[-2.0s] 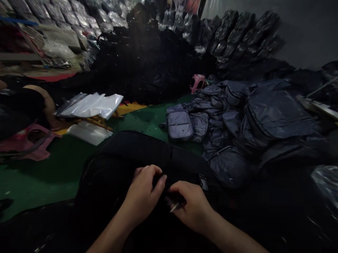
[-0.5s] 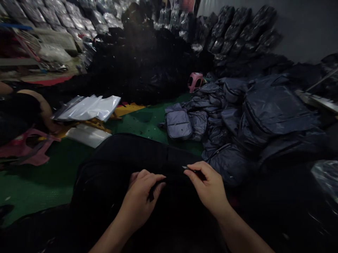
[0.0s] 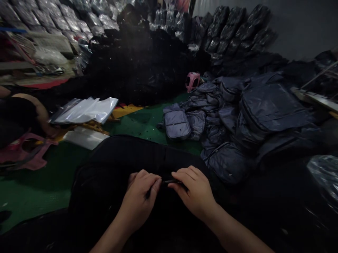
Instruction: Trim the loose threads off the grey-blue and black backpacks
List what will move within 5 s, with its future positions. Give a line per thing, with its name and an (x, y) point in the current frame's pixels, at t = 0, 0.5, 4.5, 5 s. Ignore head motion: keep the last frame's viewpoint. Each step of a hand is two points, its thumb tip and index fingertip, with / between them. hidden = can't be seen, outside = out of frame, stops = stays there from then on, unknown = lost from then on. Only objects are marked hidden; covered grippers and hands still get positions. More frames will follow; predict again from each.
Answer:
black backpack: (139, 190) (140, 193) (159, 182) (162, 187)
thread snips: (173, 182) (185, 170) (196, 194) (210, 220)
right hand: (172, 184)/(172, 176) (186, 173)/(185, 170) (188, 191)/(192, 189) (199, 223)/(204, 217)

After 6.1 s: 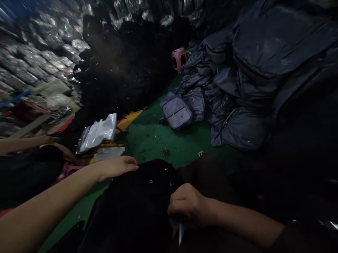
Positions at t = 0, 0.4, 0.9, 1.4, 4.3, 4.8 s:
black backpack: (136, 209) (136, 209) (135, 204) (144, 200) (119, 183) (113, 186)
thread snips: (178, 228) (178, 214) (178, 201) (183, 187) (155, 181) (155, 189)
left hand: (141, 167)/(138, 169) (131, 168)/(133, 163) (128, 161)/(129, 155) (122, 159)/(124, 166) (66, 118)/(79, 129) (65, 122)/(75, 130)
right hand: (171, 221)/(173, 219) (171, 203)/(174, 211) (168, 186)/(171, 203) (173, 176)/(179, 188) (140, 200)/(150, 181) (143, 200)/(152, 205)

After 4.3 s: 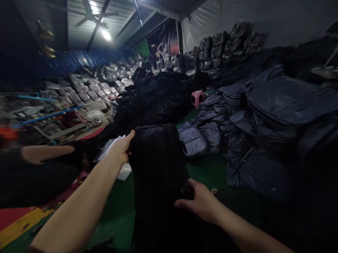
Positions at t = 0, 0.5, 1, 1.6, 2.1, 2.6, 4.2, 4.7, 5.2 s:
black backpack: (160, 186) (155, 187) (172, 200) (184, 197) (191, 193) (189, 192) (197, 201) (196, 200) (187, 200)
thread snips: (187, 192) (190, 197) (197, 178) (212, 176) (226, 176) (226, 176) (244, 190) (236, 187) (222, 185)
left hand: (138, 132)/(138, 139) (132, 133)/(133, 140) (147, 155)/(148, 156) (171, 168)/(175, 169) (168, 167)/(172, 173) (164, 170)/(167, 176) (173, 184)/(175, 195) unknown
right hand: (177, 204)/(181, 192) (182, 202)/(186, 211) (190, 182)/(195, 193) (206, 179)/(212, 191) (223, 169)/(230, 181) (221, 176)/(225, 183) (240, 183)/(243, 198) (234, 180)/(237, 194) (219, 177)/(220, 192)

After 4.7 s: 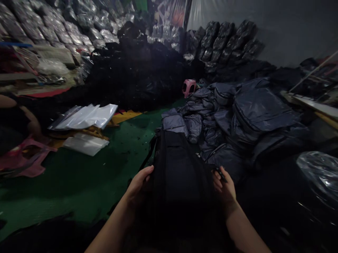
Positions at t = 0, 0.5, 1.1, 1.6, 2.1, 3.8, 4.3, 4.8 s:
black backpack: (181, 183) (174, 183) (181, 180) (173, 177) (168, 178) (183, 185) (182, 187) (173, 191)
thread snips: (221, 174) (214, 172) (216, 167) (204, 168) (199, 170) (211, 158) (210, 159) (204, 168)
right hand: (221, 168)/(220, 180) (212, 164)/(210, 177) (216, 159)/(214, 171) (198, 166)/(200, 173) (194, 169)/(196, 176) (206, 155)/(208, 160) (204, 158)/(203, 158) (195, 168)/(190, 162)

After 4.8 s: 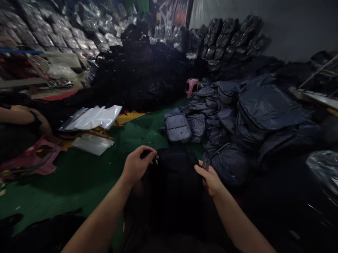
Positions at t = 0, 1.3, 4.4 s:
black backpack: (174, 190) (172, 172) (186, 165)
thread snips: (205, 167) (207, 153) (231, 164)
left hand: (157, 155)/(156, 154) (150, 163)/(150, 159) (160, 143)/(158, 150)
right hand: (196, 167)/(192, 162) (200, 151)/(198, 155) (224, 149)/(221, 150)

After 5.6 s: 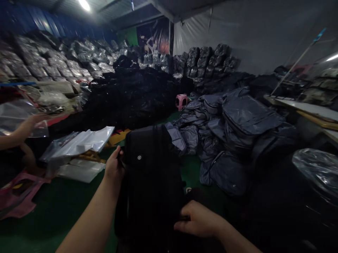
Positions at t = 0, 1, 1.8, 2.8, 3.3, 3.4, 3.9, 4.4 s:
black backpack: (151, 186) (167, 195) (168, 196) (169, 198) (170, 195) (170, 189) (165, 198) (163, 202)
thread snips: (185, 218) (193, 187) (196, 196) (204, 196) (208, 208) (199, 218) (179, 246) (179, 234)
left hand: (121, 148)/(120, 153) (155, 177)/(155, 186) (158, 179)/(159, 185) (153, 181)/(154, 180) (156, 168)/(154, 162) (160, 159)/(160, 152) (160, 217)/(165, 210) (157, 242)/(152, 249)
right hand: (178, 229)/(188, 228) (188, 178)/(191, 189) (188, 194)/(193, 200) (195, 195)/(203, 203) (199, 206)/(205, 215) (191, 218)/(193, 223) (176, 252)/(175, 251) (183, 233)/(177, 232)

